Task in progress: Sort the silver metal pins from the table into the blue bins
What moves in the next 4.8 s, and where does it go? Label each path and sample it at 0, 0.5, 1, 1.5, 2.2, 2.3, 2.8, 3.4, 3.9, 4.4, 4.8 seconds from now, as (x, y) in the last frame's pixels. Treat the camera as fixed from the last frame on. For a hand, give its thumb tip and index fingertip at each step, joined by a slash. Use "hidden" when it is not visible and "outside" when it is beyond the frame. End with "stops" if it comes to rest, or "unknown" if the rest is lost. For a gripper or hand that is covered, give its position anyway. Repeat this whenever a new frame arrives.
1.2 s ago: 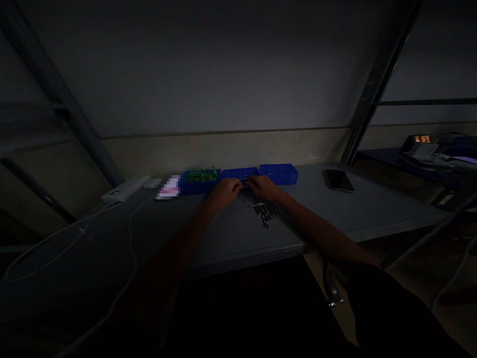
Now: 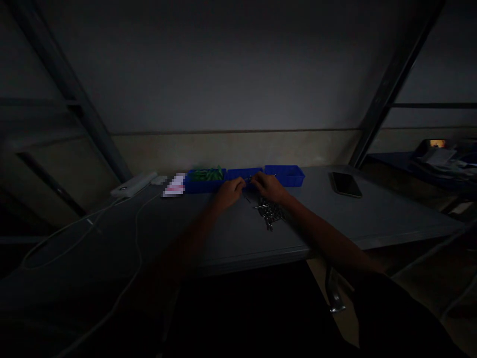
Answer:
silver metal pin: (249, 182) (261, 173) (275, 173) hidden hidden hidden hidden hidden hidden hidden hidden
silver metal pin: hidden hidden (245, 192) (248, 188) (247, 182) (247, 181) (247, 180) (251, 179) (289, 169) hidden hidden
left hand: (244, 184)/(246, 189) (246, 191)/(250, 189) (241, 196)/(242, 198) (243, 185)/(244, 191) (242, 180)/(241, 188) (242, 179)/(242, 187) (244, 180)/(244, 186) (246, 183)/(247, 189) (255, 200)/(256, 199) (247, 188)/(248, 192) (249, 187)/(250, 190)
right hand: (253, 182)/(252, 182) (266, 172)/(268, 174) (280, 169)/(284, 166) (254, 188)/(253, 188) (251, 184)/(252, 185) (252, 182)/(254, 186) (251, 181)/(252, 185) (255, 175)/(257, 181) (289, 163)/(294, 167) (250, 183)/(254, 187) (250, 183)/(253, 188)

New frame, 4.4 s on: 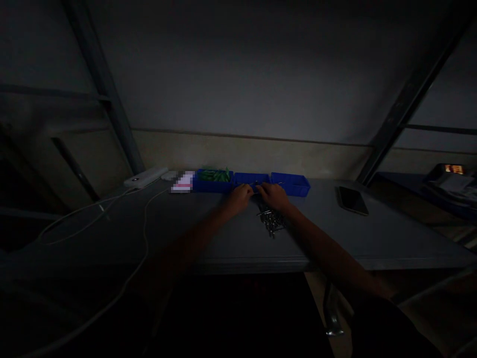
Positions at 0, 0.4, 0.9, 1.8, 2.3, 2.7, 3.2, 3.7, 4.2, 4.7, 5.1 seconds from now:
left hand: (252, 192)/(253, 196) (255, 191)/(255, 195) (253, 189)/(254, 193) (252, 187)/(252, 191) (249, 181)/(248, 191) (251, 182)/(252, 185) (248, 179)/(249, 187) (248, 179)/(249, 182) stops
right hand: (256, 187)/(259, 192) (256, 188)/(258, 193) (257, 183)/(258, 196) (257, 185)/(257, 191) (255, 186)/(257, 192) (259, 181)/(259, 188) (257, 186)/(258, 184) (258, 184)/(258, 185) (258, 184)/(258, 180) (258, 182)/(258, 186) (259, 181)/(258, 186)

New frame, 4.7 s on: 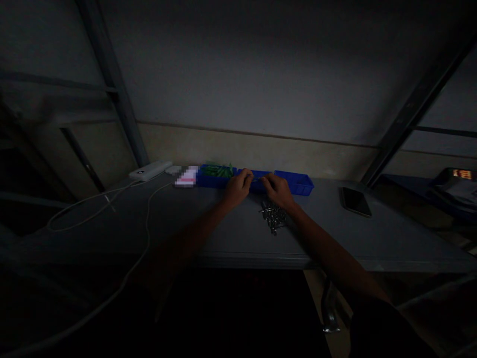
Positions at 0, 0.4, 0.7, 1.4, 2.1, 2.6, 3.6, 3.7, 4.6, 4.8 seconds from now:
silver metal pin: (258, 179) (259, 179) (258, 179) (295, 177) hidden hidden hidden hidden hidden hidden
silver metal pin: hidden hidden hidden hidden (258, 185) (259, 183) (258, 180) (259, 179) (262, 173) hidden
left hand: (252, 177)/(254, 178) (253, 177)/(254, 178) (253, 176)/(254, 181) (261, 209)/(266, 207) (255, 187)/(255, 183) (256, 185)/(256, 182) (255, 179)/(256, 180) (256, 181)/(257, 181) (257, 195)/(256, 198) (258, 197)/(256, 198)
right hand: (262, 179)/(261, 183) (263, 178)/(262, 182) (261, 180)/(261, 183) (295, 173)/(298, 175) (258, 193)/(256, 188) (259, 187)/(258, 182) (258, 181)/(258, 181) (260, 178)/(261, 182) (262, 171)/(262, 170) (261, 172)/(259, 172)

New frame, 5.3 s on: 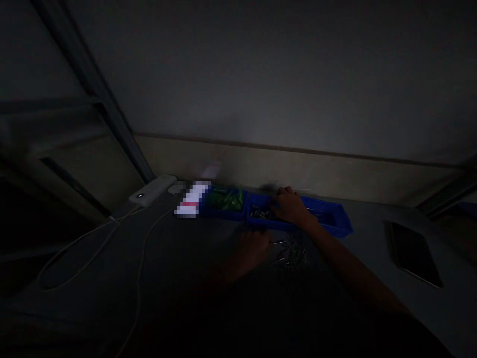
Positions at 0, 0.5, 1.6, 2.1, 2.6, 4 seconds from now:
silver metal pin: (278, 243) (261, 241) (264, 241) (265, 242) (267, 239) (272, 241)
left hand: (271, 244)/(270, 241) (249, 242)/(251, 245) (257, 239)/(260, 244) (257, 239)/(259, 243) (261, 239)/(261, 246) (267, 242)/(267, 240)
right hand: (271, 205)/(273, 203) (270, 250)/(266, 241) (270, 245)/(270, 248) (270, 245)/(271, 250) (274, 243)/(275, 247) (279, 243)/(278, 244)

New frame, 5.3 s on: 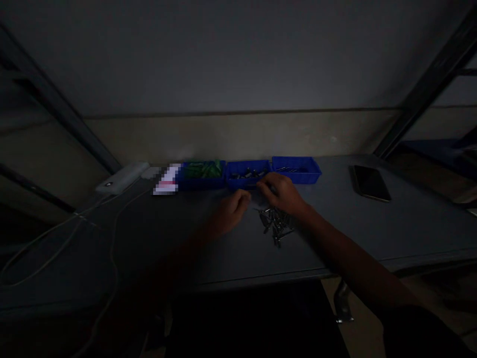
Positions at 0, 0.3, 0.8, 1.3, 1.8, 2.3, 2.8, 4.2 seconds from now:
silver metal pin: (253, 186) (286, 166) (296, 170) hidden hidden hidden hidden hidden
left hand: (248, 199)/(250, 200) (256, 211)/(258, 207) (256, 211)/(258, 212) (243, 195)/(246, 198) (246, 193)/(247, 196) (244, 195)/(246, 196) (244, 195)/(245, 196) (243, 189)/(245, 190)
right hand: (259, 184)/(259, 189) (291, 163)/(290, 171) (300, 165)/(300, 167) (262, 183)/(265, 189) (252, 193)/(255, 196) (251, 196)/(252, 195) (251, 193)/(254, 195) (252, 191)/(252, 186)

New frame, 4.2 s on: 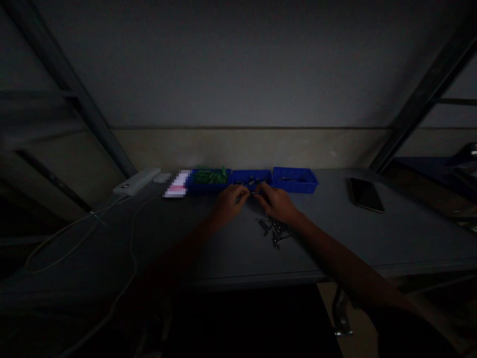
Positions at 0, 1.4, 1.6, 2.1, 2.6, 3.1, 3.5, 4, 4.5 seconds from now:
silver metal pin: (253, 193) (262, 190) (251, 196) (253, 195) (284, 179) hidden hidden hidden hidden
silver metal pin: hidden hidden hidden hidden hidden (257, 199) (250, 195) (251, 195) (265, 173)
left hand: (247, 195)/(249, 196) (250, 205)/(252, 207) (244, 198)/(246, 198) (248, 197)/(248, 197) (260, 223)/(264, 219) (254, 203)/(256, 205) (249, 194)/(251, 202) (248, 193)/(248, 203) (262, 228)/(261, 223)
right hand: (255, 197)/(255, 192) (266, 188)/(266, 191) (257, 201)/(256, 200) (257, 197)/(258, 201) (285, 176)/(286, 184) (262, 193)/(263, 191) (254, 199)/(253, 198) (253, 200)/(253, 196) (265, 176)/(266, 176)

